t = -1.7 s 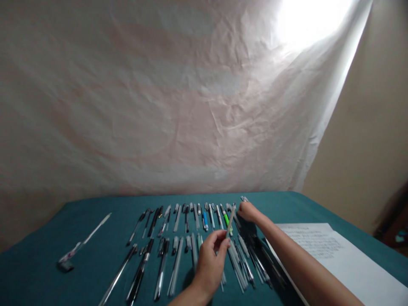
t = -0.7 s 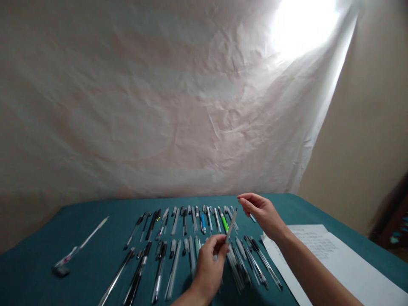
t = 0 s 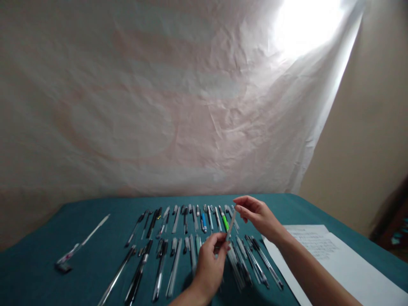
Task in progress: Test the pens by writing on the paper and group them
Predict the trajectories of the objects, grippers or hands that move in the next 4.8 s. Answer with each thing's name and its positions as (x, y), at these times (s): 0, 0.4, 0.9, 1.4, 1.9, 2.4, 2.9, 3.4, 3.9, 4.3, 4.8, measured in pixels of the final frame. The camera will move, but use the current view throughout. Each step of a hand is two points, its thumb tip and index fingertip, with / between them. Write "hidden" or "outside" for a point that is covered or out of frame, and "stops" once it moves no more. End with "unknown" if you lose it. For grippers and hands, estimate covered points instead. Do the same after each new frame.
translucent white pen: (231, 226) (231, 226) (231, 228) (229, 224) (230, 224) (230, 225) (230, 226) (231, 226) (231, 226) (234, 230) (338, 227)
left hand: (228, 243)/(230, 237) (228, 244)/(230, 238) (229, 243)/(231, 239) (228, 241)/(229, 237) (228, 241)/(230, 236) (230, 241)/(230, 236) (230, 242)/(230, 235) (230, 241)/(230, 235) (231, 241)/(231, 236) (234, 243)/(236, 237) outside/(298, 278)
right hand: (237, 207)/(234, 203) (236, 209)/(232, 203) (235, 210)/(235, 212) (237, 207)/(229, 205) (237, 208)/(228, 207) (237, 207)/(230, 208) (235, 208)/(232, 211) (237, 207)/(232, 209) (236, 206)/(230, 207) (240, 218)/(230, 213) (313, 226)/(311, 231)

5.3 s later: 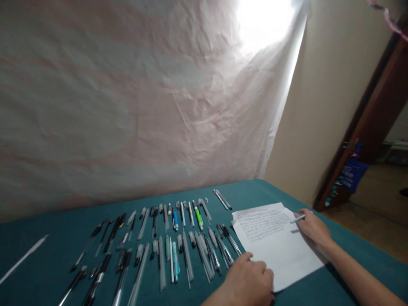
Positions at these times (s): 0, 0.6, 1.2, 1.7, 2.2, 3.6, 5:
translucent white pen: (298, 218) (286, 225) (283, 224) (284, 224) (281, 225) (281, 225) (280, 234)
white paper sheets with handwriting: (278, 243) (262, 242) (254, 251) (251, 254) (251, 254) (251, 254) (256, 259)
left hand: (276, 298)/(269, 281) (265, 280)/(259, 286) (277, 299)/(259, 265) (289, 285)/(264, 249) (292, 287)/(265, 250) (293, 288)/(265, 251) (220, 226)/(223, 222)
right hand: (296, 213)/(297, 212) (282, 218)/(280, 216) (271, 217)/(264, 213) (266, 226)/(269, 232) (265, 228)/(270, 234) (266, 229)/(271, 234) (261, 218)/(256, 213)

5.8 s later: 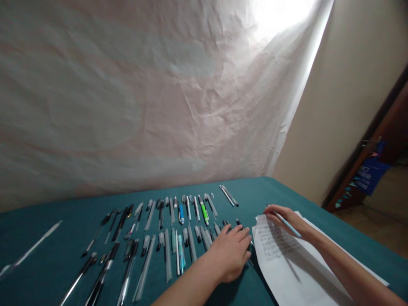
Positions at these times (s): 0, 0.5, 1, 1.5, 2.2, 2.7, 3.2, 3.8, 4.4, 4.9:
translucent white pen: (286, 224) (276, 221) (266, 221) (230, 201) (221, 213) (223, 257) (229, 270) (226, 269) (212, 246) (211, 221)
white paper sheets with handwriting: (300, 261) (296, 255) (288, 253) (299, 251) stops
clear pen cap: (212, 196) (212, 196) (212, 196) (212, 196) (209, 197) (205, 224) (193, 227) (198, 232) (188, 223) (195, 208)
left hand: (254, 254)/(257, 240) (259, 263)/(257, 248) (258, 270)/(254, 248) (233, 251)/(235, 243) (208, 220)/(210, 216) (208, 228)/(205, 218) (200, 226)/(198, 222) (204, 230)/(203, 228) (196, 222)/(192, 219) (189, 220)/(184, 213)
right hand: (268, 216)/(266, 218) (263, 215)/(262, 215) (256, 217)/(254, 216) (226, 199)/(223, 196) (214, 208)/(211, 200) (213, 243)/(208, 226) (215, 252)/(213, 252) (215, 251)/(210, 249) (216, 234)/(209, 229) (218, 219)/(219, 223)

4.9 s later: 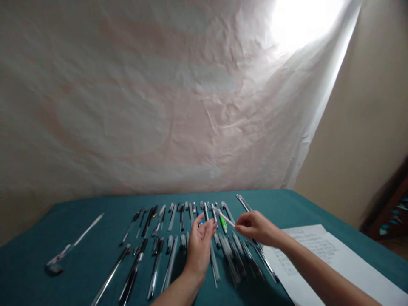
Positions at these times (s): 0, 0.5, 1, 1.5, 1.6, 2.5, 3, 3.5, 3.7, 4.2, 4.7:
translucent white pen: (233, 225) (249, 204) stops
clear pen with black grip: (267, 264) (267, 264) (267, 264) (267, 264) (267, 264) (262, 249) (253, 239) (243, 240) (243, 239) (258, 249) (256, 249)
clear pen cap: (218, 212) (243, 197) stops
left hand: (212, 222)/(206, 216) (223, 238)/(222, 231) (225, 239)/(226, 235) (226, 242)/(229, 238) (226, 242)/(230, 238) (228, 245)/(232, 243) (239, 250)/(239, 244) (252, 259)/(237, 242) (253, 263)/(243, 246) (250, 274)/(260, 267) (249, 272)/(258, 265)
right hand: (239, 225)/(239, 230) (250, 204)/(252, 203) (250, 204)/(251, 207) (260, 246)/(259, 240) (262, 252)/(259, 242) (265, 256)/(258, 241) (253, 242)/(249, 228) (242, 242)/(238, 235) (242, 241)/(239, 233) (278, 207)/(274, 200) (276, 209)/(273, 204)

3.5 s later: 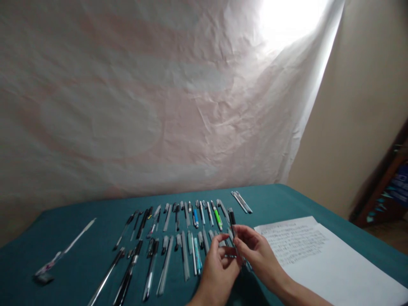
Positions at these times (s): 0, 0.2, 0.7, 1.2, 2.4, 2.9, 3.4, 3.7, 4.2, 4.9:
clear pen with black grip: (236, 236) (236, 235) (251, 244) (250, 244) (236, 232) (237, 233) (240, 234) (245, 235) (250, 238) (251, 239)
left hand: (244, 254)/(231, 238) (245, 258)/(236, 242) (243, 269)/(252, 261) (242, 266)/(250, 260) (235, 252)/(236, 243) (234, 252)/(236, 243) (234, 253)/(238, 243) (236, 255)/(241, 245) (238, 257)/(244, 247) (236, 255)/(244, 246)
right hand: (234, 239)/(231, 231) (234, 237)/(232, 230) (268, 202)/(265, 196) (266, 205)/(263, 200) (246, 237)/(241, 240) (248, 243)/(246, 244) (253, 227)/(253, 228) (264, 213)/(261, 212) (266, 219)/(263, 218) (262, 225)/(260, 226)

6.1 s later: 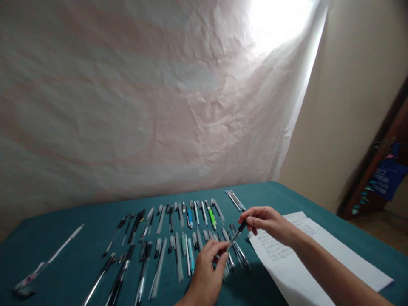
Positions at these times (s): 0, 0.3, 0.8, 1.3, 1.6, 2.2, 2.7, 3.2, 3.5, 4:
white paper sheets with handwriting: (310, 255) (310, 255) (310, 255) (310, 255) (310, 255) (310, 255) (310, 255) (305, 257) (297, 254) (290, 248)
clear pen with black grip: (236, 235) (234, 236) (232, 234) (232, 233) (232, 232) (229, 230) (254, 227) (256, 228) (249, 225) (245, 223)
left hand: (228, 253)/(235, 243) (226, 252)/(232, 242) (226, 253)/(231, 243) (226, 252)/(232, 244) (226, 252)/(232, 245) (224, 249)/(228, 240) (232, 254)/(238, 245) (248, 288)/(258, 277) outside/(278, 288) (276, 300)/(278, 289)
right hand: (247, 221)/(241, 221) (242, 217)/(241, 222) (241, 215)/(237, 217) (243, 213)/(237, 213) (243, 214)/(237, 215) (241, 216)/(238, 209) (249, 224)/(239, 218) (249, 224)/(244, 224) (243, 221)/(237, 220) (240, 216)/(233, 211)

